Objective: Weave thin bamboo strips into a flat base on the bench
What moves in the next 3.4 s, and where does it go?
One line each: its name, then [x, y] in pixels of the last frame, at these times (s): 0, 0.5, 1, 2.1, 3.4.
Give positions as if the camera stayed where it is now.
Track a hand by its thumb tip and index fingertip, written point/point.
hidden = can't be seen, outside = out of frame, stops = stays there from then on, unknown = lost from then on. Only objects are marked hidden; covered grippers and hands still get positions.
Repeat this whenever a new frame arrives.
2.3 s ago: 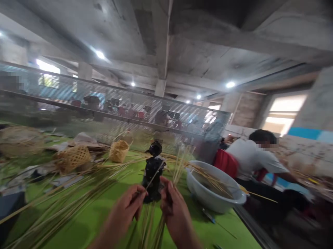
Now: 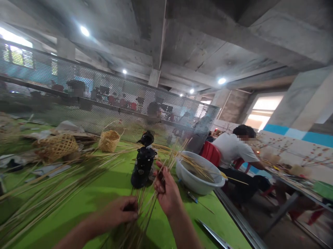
bundle of short bamboo strips: [162, 180] [164, 187] [164, 189] stops
set of long parallel bamboo strips: [136, 211] [133, 227] stops
left hand: [136, 216]/[133, 218] [109, 181]/[110, 182] [87, 180]/[93, 175] [88, 170]/[90, 169] [146, 179]/[141, 182]
right hand: [164, 166]/[157, 164] [168, 167]/[165, 170] [167, 167]/[164, 171] stops

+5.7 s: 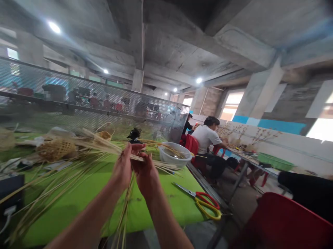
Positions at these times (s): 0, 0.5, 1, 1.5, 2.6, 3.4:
bundle of short bamboo strips: [130, 155] [143, 139] [160, 145] [160, 150] [165, 154] [155, 151]
right hand: [151, 154]/[141, 157] [148, 169]/[153, 153] [153, 157]/[152, 154] [151, 168]/[151, 162] unknown

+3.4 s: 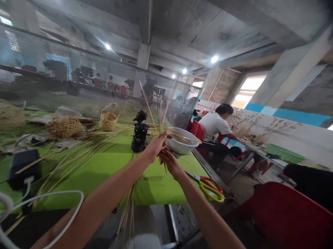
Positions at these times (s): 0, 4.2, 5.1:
bundle of short bamboo strips: [162, 135] hidden [176, 131]
left hand: [170, 132]/[171, 139] [143, 153]/[144, 156] [143, 151]/[144, 154]

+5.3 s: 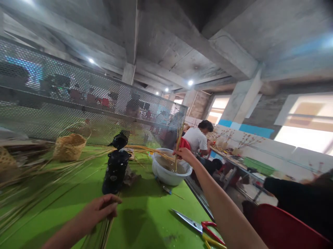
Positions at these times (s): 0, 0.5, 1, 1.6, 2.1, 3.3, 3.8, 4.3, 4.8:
bundle of short bamboo strips: [177, 147] [190, 147] [191, 149] [154, 147] [89, 181] [82, 201] [49, 199] [7, 230] hidden
single thin bamboo strip: hidden hidden hidden hidden hidden hidden [120, 196] [159, 201] [155, 189]
set of long parallel bamboo strips: [105, 228] [105, 228] [105, 228] [105, 228] [105, 228] [105, 228] [105, 228] [105, 228] outside
left hand: [119, 205]/[121, 205] [118, 203]/[120, 203] [118, 203]/[120, 202] [98, 182]/[107, 180] [93, 184]/[98, 186] [91, 182]/[92, 186] [64, 171]/[67, 175] [9, 235]/outside [105, 236]/[114, 226]
right hand: [174, 151]/[174, 154] [182, 154]/[183, 158] [185, 155]/[186, 159] [157, 161]/[161, 165] [101, 195]/[104, 198] [84, 210]/[94, 213] [117, 208]/[120, 206] [157, 206]/[157, 201] [153, 190]/[153, 189]

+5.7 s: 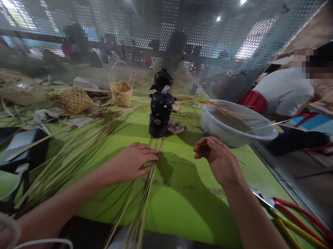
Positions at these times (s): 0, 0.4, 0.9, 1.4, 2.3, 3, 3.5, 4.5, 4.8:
single thin bamboo strip: [208, 142] [209, 144] [210, 143] [210, 143] [211, 145] [210, 150] [216, 143] [210, 159] [196, 164]
set of long parallel bamboo strips: [149, 180] [147, 191] [150, 181] [150, 182] [151, 180] [151, 185] [152, 179] [152, 184] [151, 185]
left hand: [153, 168]/[161, 161] [153, 175]/[159, 166] [151, 178]/[161, 165] [153, 179]/[161, 169] [151, 168]/[157, 163] [141, 182]/[139, 188] [139, 187]/[139, 193] [162, 184]/[153, 190] [163, 185]/[156, 190]
right hand: [208, 140]/[200, 143] [211, 140]/[203, 143] [210, 139]/[202, 143] [210, 139]/[202, 143] [207, 140]/[206, 154] [207, 142]/[206, 158] [212, 141]/[205, 153] [205, 155]/[198, 156] [198, 160]/[190, 160]

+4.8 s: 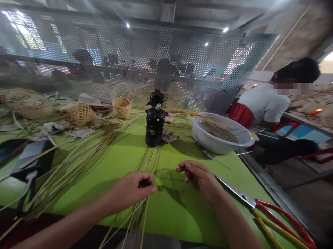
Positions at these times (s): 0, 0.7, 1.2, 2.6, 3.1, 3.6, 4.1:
single thin bamboo strip: [185, 168] [186, 166] [187, 166] [161, 166] [161, 171] stops
left hand: [157, 187]/[151, 193] [150, 177]/[153, 174] [157, 176]/[153, 179] [154, 168]/[152, 170] [149, 174]/[152, 175] [149, 178]/[155, 174] [150, 177]/[155, 172]
right hand: [186, 165]/[180, 166] [187, 164]/[182, 164] [189, 163]/[183, 163] [162, 170]/[156, 170] [161, 172]/[160, 173] stops

